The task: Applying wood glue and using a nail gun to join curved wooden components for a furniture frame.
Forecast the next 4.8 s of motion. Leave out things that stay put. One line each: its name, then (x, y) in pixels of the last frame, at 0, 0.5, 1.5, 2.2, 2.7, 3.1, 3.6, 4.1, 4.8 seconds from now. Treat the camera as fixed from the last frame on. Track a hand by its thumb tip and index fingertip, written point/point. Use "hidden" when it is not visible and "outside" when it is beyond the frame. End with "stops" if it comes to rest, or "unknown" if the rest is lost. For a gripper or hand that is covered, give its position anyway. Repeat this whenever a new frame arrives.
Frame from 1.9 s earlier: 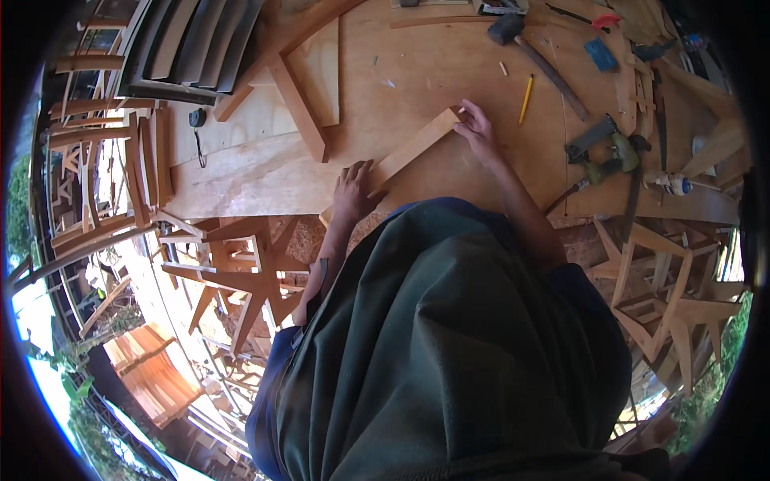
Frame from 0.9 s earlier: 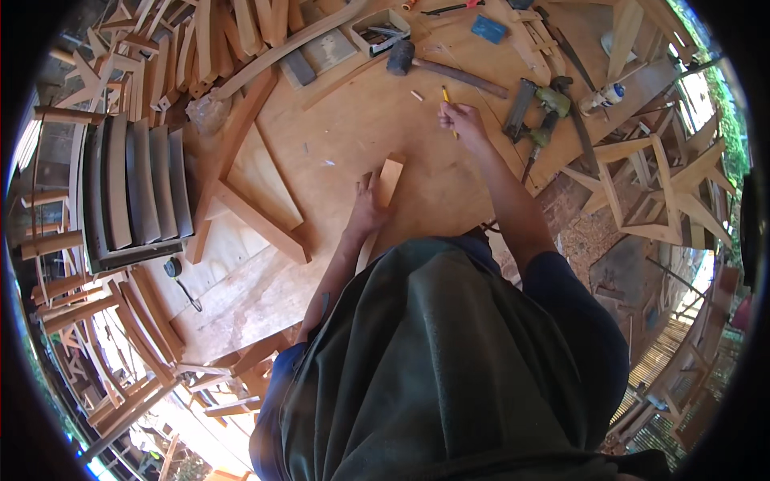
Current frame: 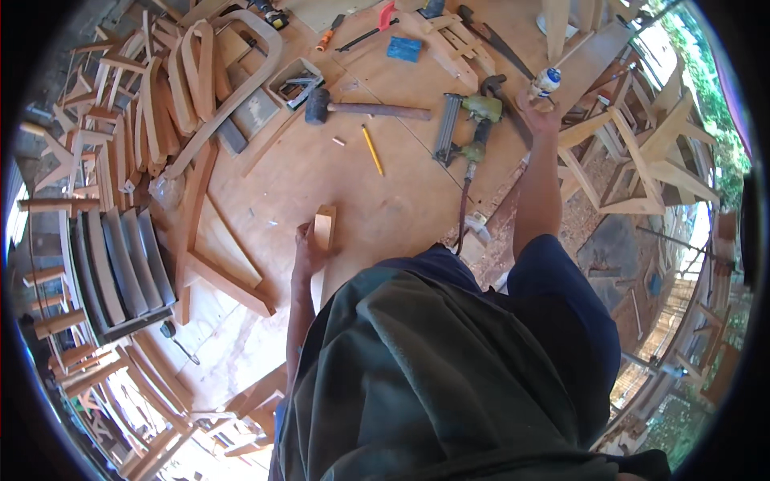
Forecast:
slightly curved wooden rail: (321, 250) (308, 257) (315, 265) (320, 267) stops
wood glue bottle with blue cap: (543, 87) (542, 63) (302, 158) (362, 171) (336, 186) (334, 183) (330, 185) (332, 220) (350, 183)
left hand: (337, 246)/(324, 214) (328, 242)/(311, 205) (329, 269)/(330, 225) (328, 273)/(335, 224) (330, 270)/(333, 221) (330, 268)/(329, 220) (328, 269)/(332, 218) stops
right hand: (567, 106)/(549, 98) (563, 51)/(552, 42) (214, 226)/(202, 112) (253, 241)/(261, 99) (248, 242)/(247, 115) (246, 230)/(245, 117) (244, 244)/(257, 108) (253, 266)/(255, 139) (261, 224)/(276, 120)

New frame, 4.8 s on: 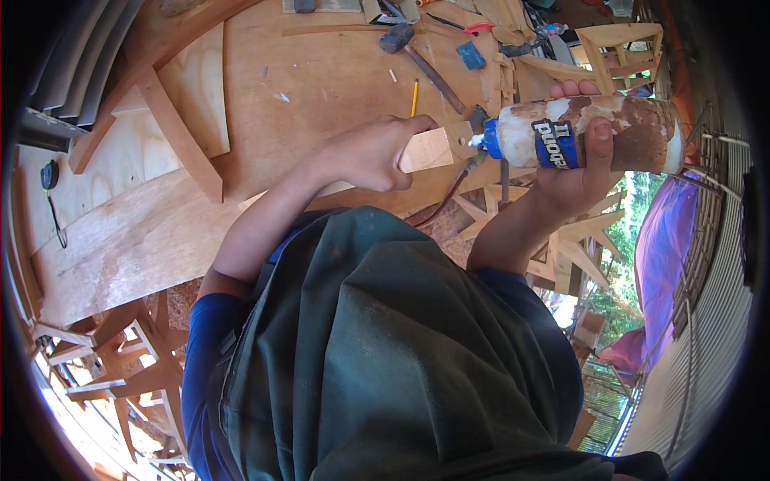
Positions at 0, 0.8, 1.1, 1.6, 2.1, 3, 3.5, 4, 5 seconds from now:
wood glue bottle with blue cap: (582, 133) (579, 132) (580, 134) (579, 136) (579, 138) (581, 138) (566, 124) (577, 131) (575, 136)
right hand: (604, 125)/(600, 86) (602, 123)/(591, 83) (601, 125)/(588, 84) (595, 126)/(605, 86) (596, 132)/(610, 92) (603, 135)/(612, 93) (580, 116)/(598, 75) (591, 119)/(593, 89) (583, 127)/(602, 93)

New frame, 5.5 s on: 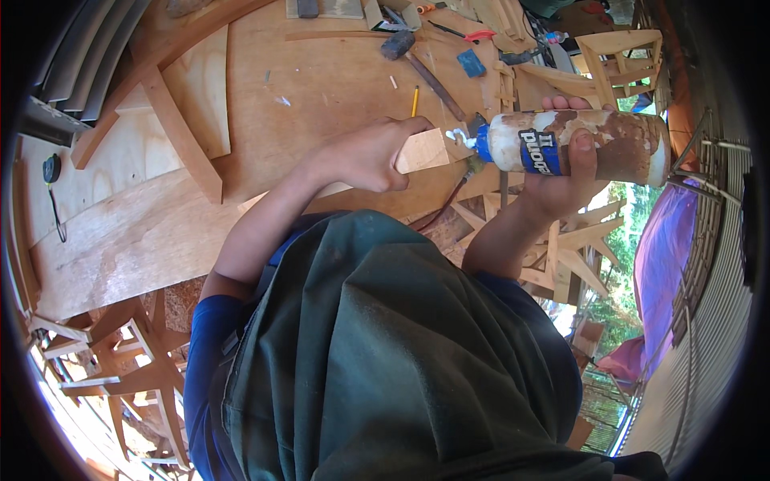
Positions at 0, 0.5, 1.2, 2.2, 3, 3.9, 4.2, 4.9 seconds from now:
slightly curved wooden rail: (378, 167) (380, 167) (379, 167) (381, 168) (379, 166) (376, 165) (378, 166) (329, 171)
wood glue bottle with blue cap: (571, 146) (577, 150) (579, 152) (567, 133) (569, 147) (578, 145) (579, 134) (524, 134)
left hand: (398, 176)/(429, 140) (400, 175)/(430, 137) (403, 176)/(429, 139) (401, 175)/(432, 138) (402, 176)/(430, 139) (399, 174)/(427, 137) (402, 176)/(428, 139) (362, 172)/(380, 143)
right hand: (582, 134)/(603, 102) (594, 145)/(609, 107) (595, 149)/(620, 108) (575, 124)/(605, 80) (583, 144)/(612, 96) (590, 135)/(610, 99) (588, 122)/(605, 82) (565, 129)/(538, 103)

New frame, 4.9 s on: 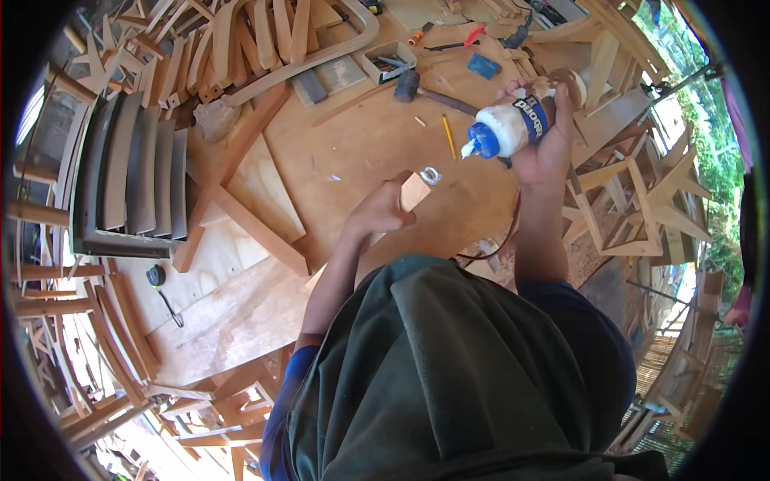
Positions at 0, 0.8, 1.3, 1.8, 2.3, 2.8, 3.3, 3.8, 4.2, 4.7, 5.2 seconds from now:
slightly curved wooden rail: (383, 224) (358, 235) stops
wood glue bottle with blue cap: (529, 118) (514, 147) (474, 136) (478, 150) (481, 145) (475, 139) (502, 131) (558, 53) (532, 54) (533, 57) (538, 62)
long wooden leg with curved end: (300, 24) (300, 24) (300, 24) (300, 24) (337, 27) outside (516, 75) (461, 210) (458, 213) stops
left hand: (412, 215)/(419, 183) (387, 213)/(370, 183) (323, 239)/(320, 228) (293, 61)/(271, 55) (302, 107)/(293, 109) (368, 116)/(326, 93) (438, 193)/(380, 138) (441, 246)/(427, 213) (447, 244)/(433, 210) (455, 240)/(440, 222) (455, 244)/(441, 228)
right hand: (564, 90)/(525, 79) (526, 138)/(519, 135) (477, 127)/(467, 125) (480, 142)/(470, 140) (485, 133)/(478, 130) (477, 129)/(469, 130) (508, 114)/(500, 113) (581, 38)/(537, 14) (560, 52)/(545, 31) (549, 67)/(496, 2) (557, 58)/(507, 13)

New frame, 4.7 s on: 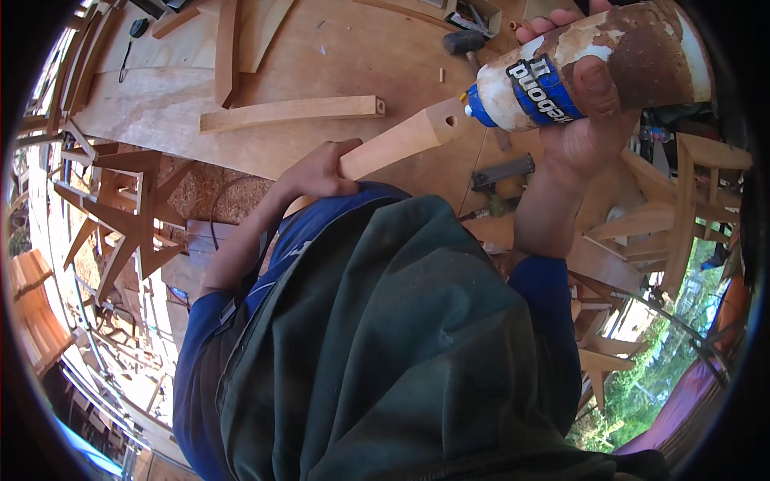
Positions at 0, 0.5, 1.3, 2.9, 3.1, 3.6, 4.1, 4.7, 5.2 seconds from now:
wood glue bottle with blue cap: (584, 72) (587, 92) (583, 98) (584, 94) (562, 76) (516, 92) (531, 106) (542, 114) (542, 114)
long wooden leg with curved end: (360, 162) (359, 162) (357, 164) (358, 160) (356, 156) (360, 153) (368, 120) (514, 76) (553, 155)
left hand: (355, 187)/(361, 163) (351, 190)/(355, 167) (347, 189)/(355, 166) (350, 189)/(353, 166) (348, 187)/(353, 163) (339, 181)/(360, 145) (338, 157)/(349, 130) (464, 93)/(470, 74) (438, 138)/(463, 89)
right hand: (591, 80)/(599, 3) (614, 103)/(602, 25) (607, 83)/(598, 18) (618, 99)/(604, 27) (583, 73)/(573, 26) (548, 90)/(532, 73) (536, 104)/(525, 94) (533, 101)/(537, 67) (563, 156)/(564, 139)

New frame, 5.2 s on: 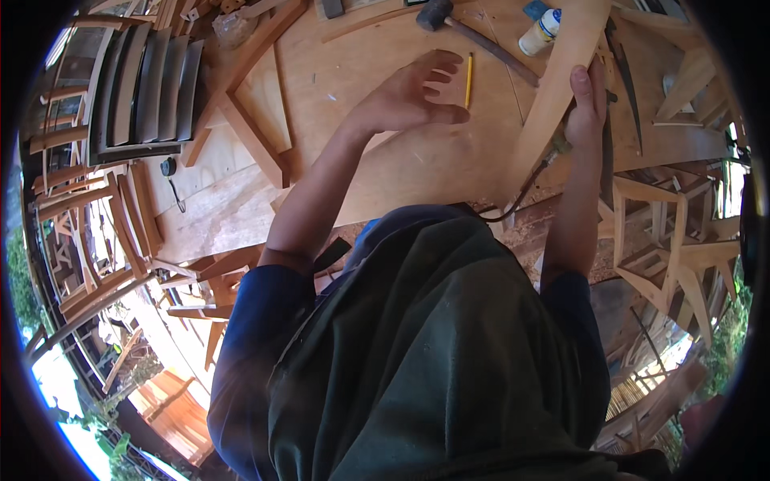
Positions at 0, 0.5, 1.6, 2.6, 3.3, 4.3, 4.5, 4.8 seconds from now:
long wooden leg with curved end: (562, 78) (524, 187) (491, 170) stops
small wooden dowel: (436, 55) (436, 55) (413, 94) (406, 117) (408, 122) stops
left hand: (464, 120)/(457, 61) (391, 140)/(388, 106) (403, 99)/(408, 99) (388, 114)/(403, 118) (404, 145)/(416, 113) (400, 137)/(412, 118) stops
right hand: (578, 67)/(570, 47) (537, 162)/(513, 161) (497, 139)/(479, 139) stops

